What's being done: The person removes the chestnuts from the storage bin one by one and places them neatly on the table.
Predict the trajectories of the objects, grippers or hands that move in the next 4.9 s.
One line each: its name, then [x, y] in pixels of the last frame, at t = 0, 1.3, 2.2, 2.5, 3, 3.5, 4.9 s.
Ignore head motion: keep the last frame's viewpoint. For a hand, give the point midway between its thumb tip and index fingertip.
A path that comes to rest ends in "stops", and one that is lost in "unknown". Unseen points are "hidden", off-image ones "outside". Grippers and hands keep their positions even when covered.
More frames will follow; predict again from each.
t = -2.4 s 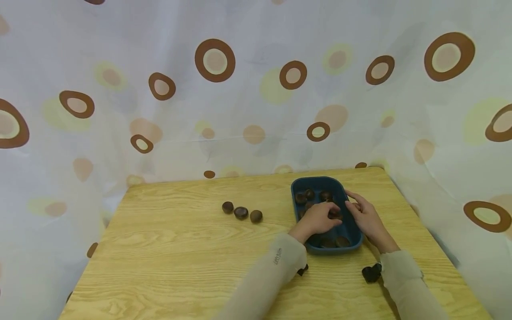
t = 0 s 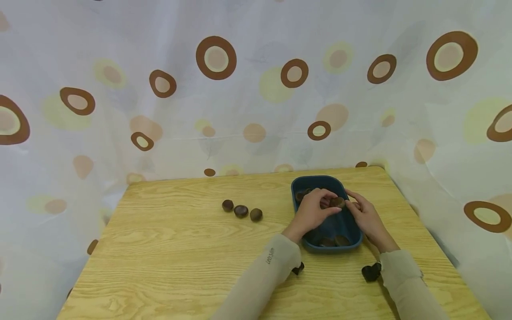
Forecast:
brown chestnut: [338, 203] [289, 192] [273, 202] [272, 206] [271, 208] stops
left hand: [341, 202] [295, 192] [279, 200] [278, 203] [276, 204] [276, 205] [322, 198]

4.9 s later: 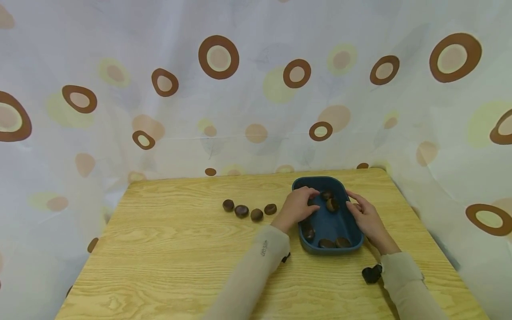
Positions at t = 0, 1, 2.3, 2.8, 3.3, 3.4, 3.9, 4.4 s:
brown chestnut: [332, 204] [333, 206] [336, 209] [337, 200] [331, 190] [329, 188] [305, 179] [283, 179]
left hand: [323, 198] [338, 204] [341, 209] [342, 199] [336, 189] [334, 187] [312, 179] [290, 178]

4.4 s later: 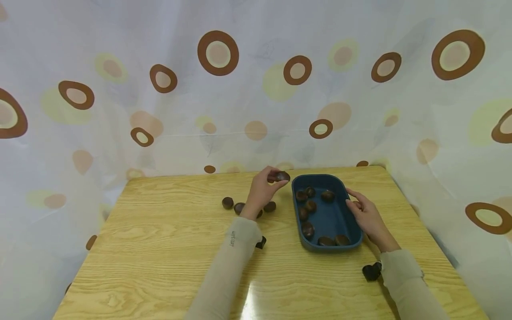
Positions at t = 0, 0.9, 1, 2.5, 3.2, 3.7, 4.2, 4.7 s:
brown chestnut: [283, 177] [284, 196] stops
left hand: [290, 176] [290, 194] [289, 195] [288, 188] [313, 190] [333, 196] [334, 192] [338, 199]

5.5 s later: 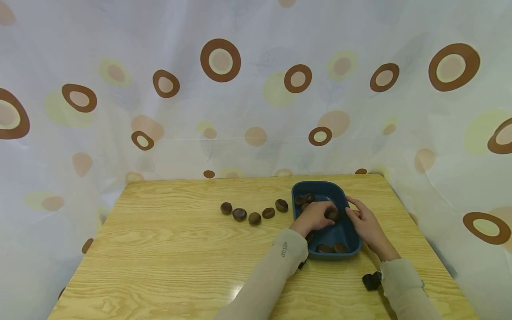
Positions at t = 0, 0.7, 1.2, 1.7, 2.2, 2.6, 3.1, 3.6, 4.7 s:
brown chestnut: [333, 214] [333, 215] [336, 205] [323, 195] [297, 189] [266, 188] [233, 201] [219, 214] [219, 218]
left hand: [339, 214] [341, 215] [341, 203] [329, 195] [303, 187] [272, 187] [240, 199] [227, 211] [225, 214]

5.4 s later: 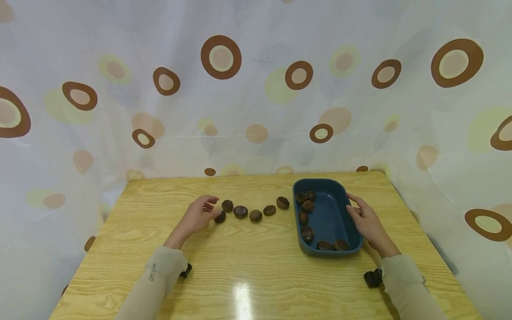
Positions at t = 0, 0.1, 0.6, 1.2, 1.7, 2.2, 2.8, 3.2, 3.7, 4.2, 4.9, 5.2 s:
brown chestnut: [341, 245] [341, 245] [341, 245] [341, 245] [341, 245] [342, 245] [343, 244] [344, 243] [349, 237] [351, 228] [332, 217] [313, 213]
left hand: [227, 203] [230, 201] [257, 195] [298, 199] [339, 217] [346, 234] [347, 243] [349, 241] [352, 233] [353, 225] [333, 214] [315, 211]

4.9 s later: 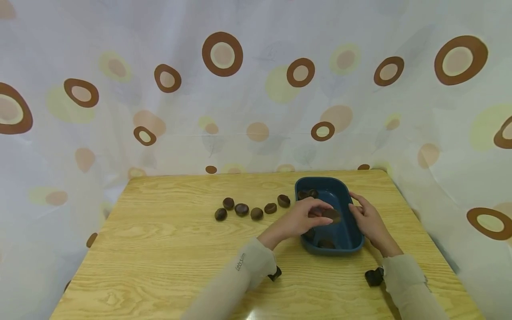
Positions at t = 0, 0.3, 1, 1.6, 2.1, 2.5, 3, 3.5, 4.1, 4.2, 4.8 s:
brown chestnut: [333, 215] [314, 211] [262, 209] [227, 215] [218, 219] [214, 223] [213, 225] [212, 225] [212, 225] [212, 225] hidden
left hand: [334, 213] [316, 209] [268, 206] [235, 212] [226, 215] [222, 219] [221, 221] [221, 221] [219, 216] [219, 213] [256, 212]

